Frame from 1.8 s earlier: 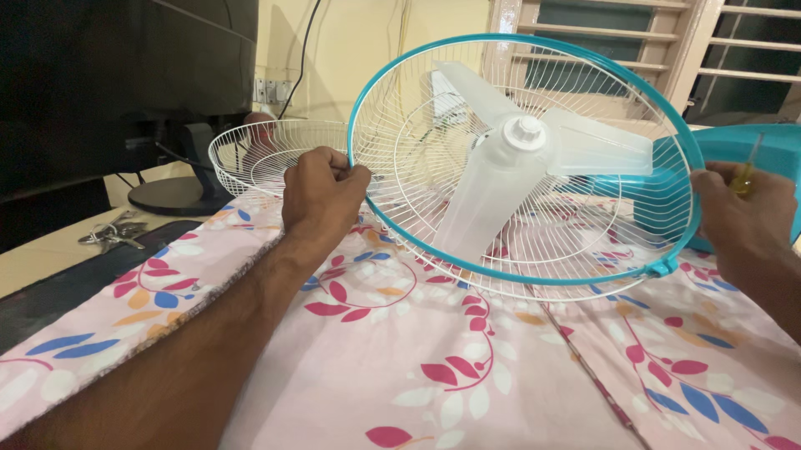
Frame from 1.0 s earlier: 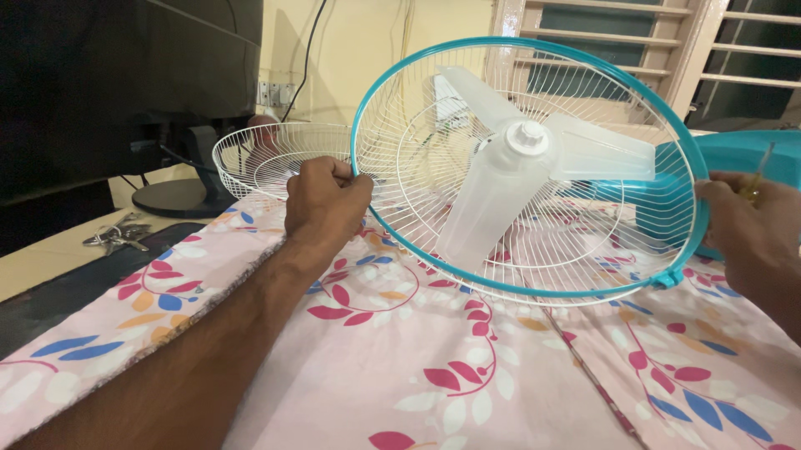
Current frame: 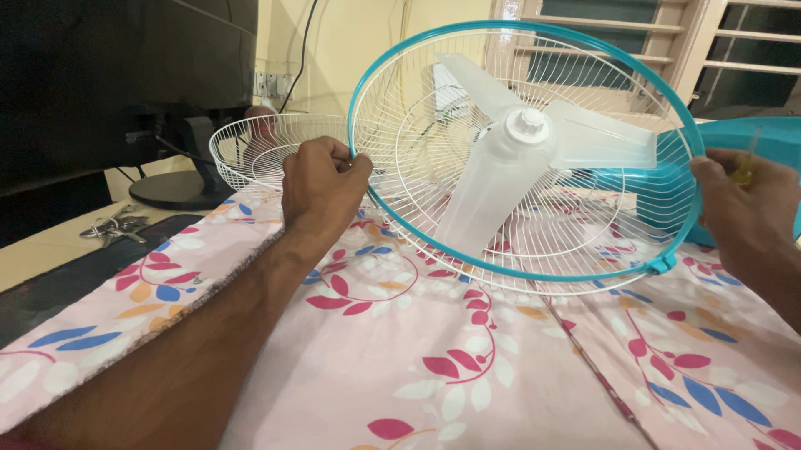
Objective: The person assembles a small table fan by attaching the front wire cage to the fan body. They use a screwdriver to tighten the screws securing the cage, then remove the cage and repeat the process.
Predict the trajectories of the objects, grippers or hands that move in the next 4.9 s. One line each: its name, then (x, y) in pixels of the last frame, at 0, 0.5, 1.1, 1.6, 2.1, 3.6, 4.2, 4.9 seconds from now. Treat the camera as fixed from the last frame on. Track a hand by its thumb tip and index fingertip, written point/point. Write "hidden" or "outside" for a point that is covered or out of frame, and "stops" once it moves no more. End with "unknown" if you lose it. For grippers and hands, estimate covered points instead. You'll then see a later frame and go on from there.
left hand: (364, 158)/(352, 165) (358, 158)/(348, 178) (361, 161)/(357, 183) (360, 164)/(355, 185) (362, 168)/(359, 184) stops
right hand: (701, 160)/(702, 157) (700, 165)/(698, 163) (695, 166)/(683, 172) (702, 166)/(703, 169) (705, 167)/(700, 175) (702, 163)/(705, 168) (702, 164)/(706, 169) (701, 162)/(697, 172)

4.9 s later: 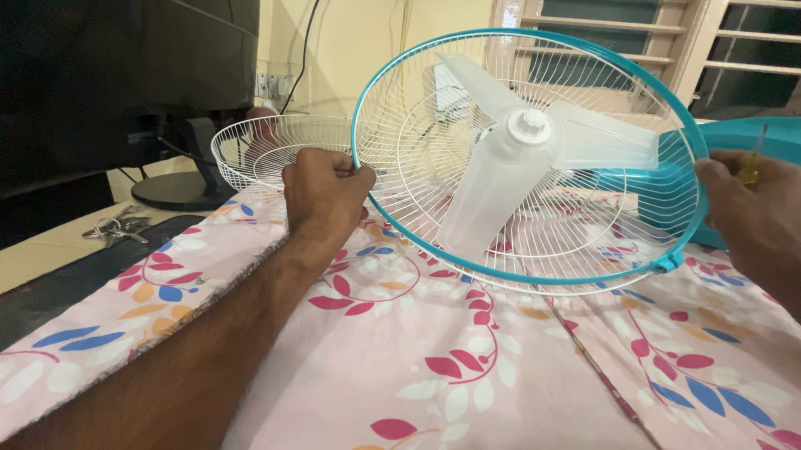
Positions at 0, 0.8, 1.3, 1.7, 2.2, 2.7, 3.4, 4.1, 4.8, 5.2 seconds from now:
yellow-handled screwdriver: (752, 164) (754, 165) (760, 170) (770, 172) (776, 176) (764, 178) (734, 216) (713, 228) (712, 233) (706, 237)
left hand: (368, 169)/(364, 184) (371, 171)/(362, 177) (369, 175)/(364, 186) (372, 175)/(365, 187) (374, 176)/(367, 190) (378, 197)/(358, 174) (415, 227)/(360, 188) (420, 237)/(364, 201) (455, 257)/(361, 208) (458, 258)/(360, 208)
right hand: (704, 161)/(700, 171) (707, 164)/(703, 174) (708, 171)/(710, 174) (703, 178)/(706, 172) (702, 185)/(712, 182) (687, 195)/(689, 202) (660, 251)/(680, 247) (650, 261)/(687, 265) (648, 257)/(669, 273) (646, 257)/(667, 274)

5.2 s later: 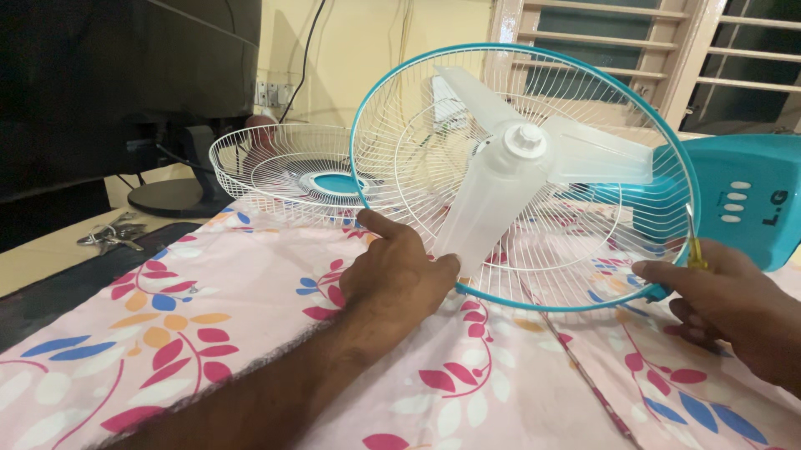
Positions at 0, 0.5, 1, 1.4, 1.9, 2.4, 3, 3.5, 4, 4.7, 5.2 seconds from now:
yellow-handled screwdriver: (695, 247) (737, 233) (695, 262) (677, 296) (632, 309) (569, 293) (454, 254) (459, 234) (503, 235) (478, 316) (479, 313)
left hand: (452, 267)/(355, 216) (416, 252)/(369, 226) (405, 227)/(377, 222) (378, 221)/(364, 217) (388, 202)/(350, 194) (379, 211)/(345, 200) (368, 216)/(351, 213) (359, 218)/(347, 218) (400, 278)/(418, 264) (422, 299)/(429, 278) (424, 298)/(432, 276)
right hand: (637, 267)/(658, 284) (658, 261)/(693, 265) (638, 264)/(643, 272) (621, 312)/(613, 292) (582, 327)/(555, 302) (511, 318)/(514, 299) (425, 286)/(436, 272) (416, 266)/(418, 250) (506, 254)/(505, 236) (497, 342)/(493, 329) (505, 340)/(493, 328)

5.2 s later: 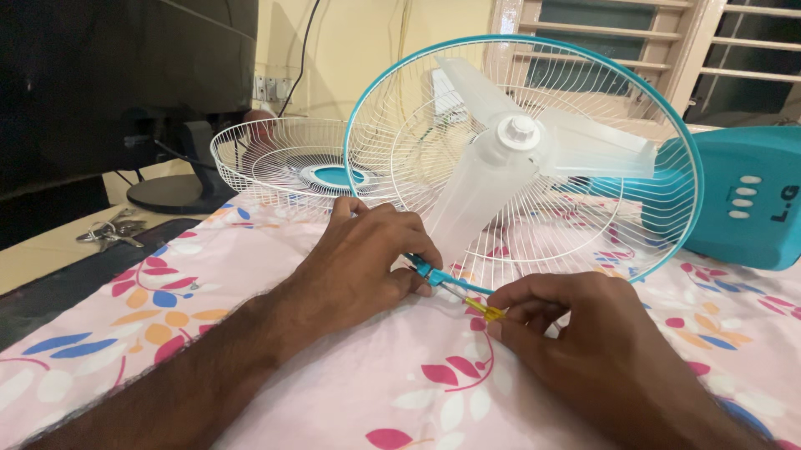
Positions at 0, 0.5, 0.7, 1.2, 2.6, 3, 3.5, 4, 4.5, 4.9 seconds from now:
yellow-handled screwdriver: (482, 307) (483, 304) (485, 303) (498, 306) (482, 297) (496, 303) (498, 305) (505, 304) (773, 157) (773, 166)
left hand: (426, 292)/(434, 270) (430, 296)/(438, 272) (430, 295)/(440, 272) (430, 295)/(439, 271) (435, 300)/(441, 274) (435, 302)/(440, 276) (437, 304)/(441, 275) (432, 296)/(439, 276) (376, 180)/(354, 165) (365, 188)/(352, 210)
right hand: (507, 334)/(496, 323) (516, 324)/(500, 304) (516, 319)/(504, 306) (503, 320)/(505, 306) (509, 307)/(511, 289) (503, 320)/(506, 299) (493, 323)/(503, 289) (485, 319)/(501, 305) (671, 196)/(700, 214) (698, 198)/(706, 217)

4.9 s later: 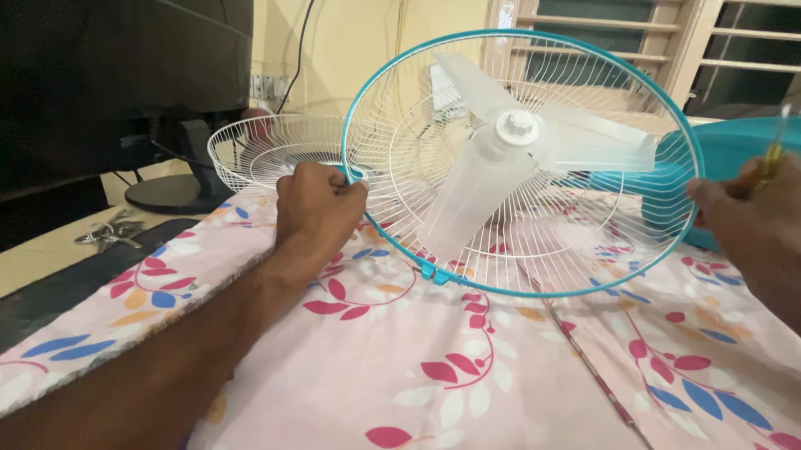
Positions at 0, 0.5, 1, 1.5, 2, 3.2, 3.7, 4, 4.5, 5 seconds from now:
yellow-handled screwdriver: (772, 157) (779, 159) (779, 159) (778, 157) (777, 154) (576, 266) (558, 269) (573, 261) (574, 266) (570, 269)
left hand: (359, 185)/(347, 208) (356, 181)/(348, 203) (358, 185)/(338, 206) (360, 179)/(344, 196) (357, 182)/(339, 199) (459, 297)/(446, 275) (441, 287)/(428, 271) (455, 287)/(444, 277) (463, 297)/(445, 281) (453, 230)/(430, 230)
right hand: (697, 191)/(705, 210) (700, 185)/(711, 204) (702, 192)/(719, 204) (701, 203)/(719, 208) (695, 195)/(711, 203) (526, 309)/(554, 274) (504, 310)/(543, 278) (507, 296)/(556, 278) (517, 305)/(553, 260) (510, 301)/(547, 274)

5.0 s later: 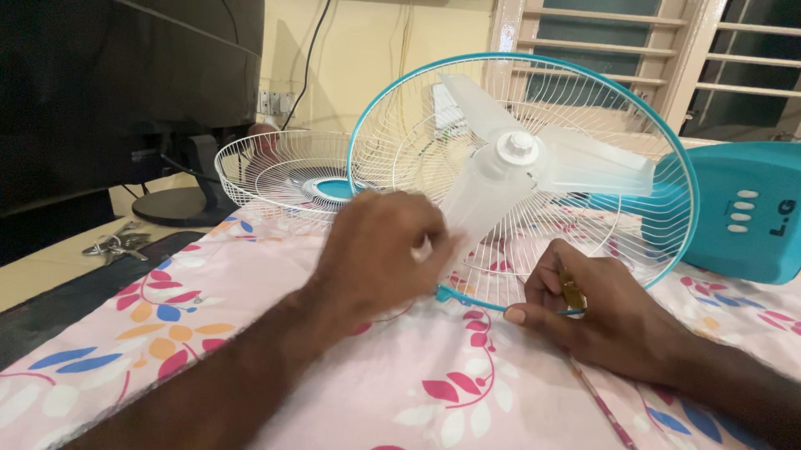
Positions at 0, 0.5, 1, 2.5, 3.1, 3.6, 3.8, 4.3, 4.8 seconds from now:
yellow-handled screwdriver: (569, 288) (569, 265) (563, 276) (567, 269) (584, 95) (585, 79) (620, 111) (621, 157) (627, 169)
white wire front cage with teal badge: (320, 177) (319, 174) (320, 168) (345, 116) (408, 120) (426, 126) (449, 138) (456, 137) (436, 142)
left hand: (455, 247)/(433, 247) (313, 226)/(337, 217) (308, 213)/(322, 213) (348, 131)/(350, 135) (418, 214)/(420, 208) (378, 204)/(426, 204) (308, 145)/(291, 128) (276, 150)/(299, 197) (238, 141)/(289, 148)
right hand: (510, 318)/(547, 292) (542, 290)/(548, 277) (527, 300)/(542, 278) (523, 295)/(548, 280) (570, 46)/(553, 64) (536, 47)/(559, 47) (571, 97)/(595, 98) (584, 146)/(611, 141) (597, 160)/(611, 148)

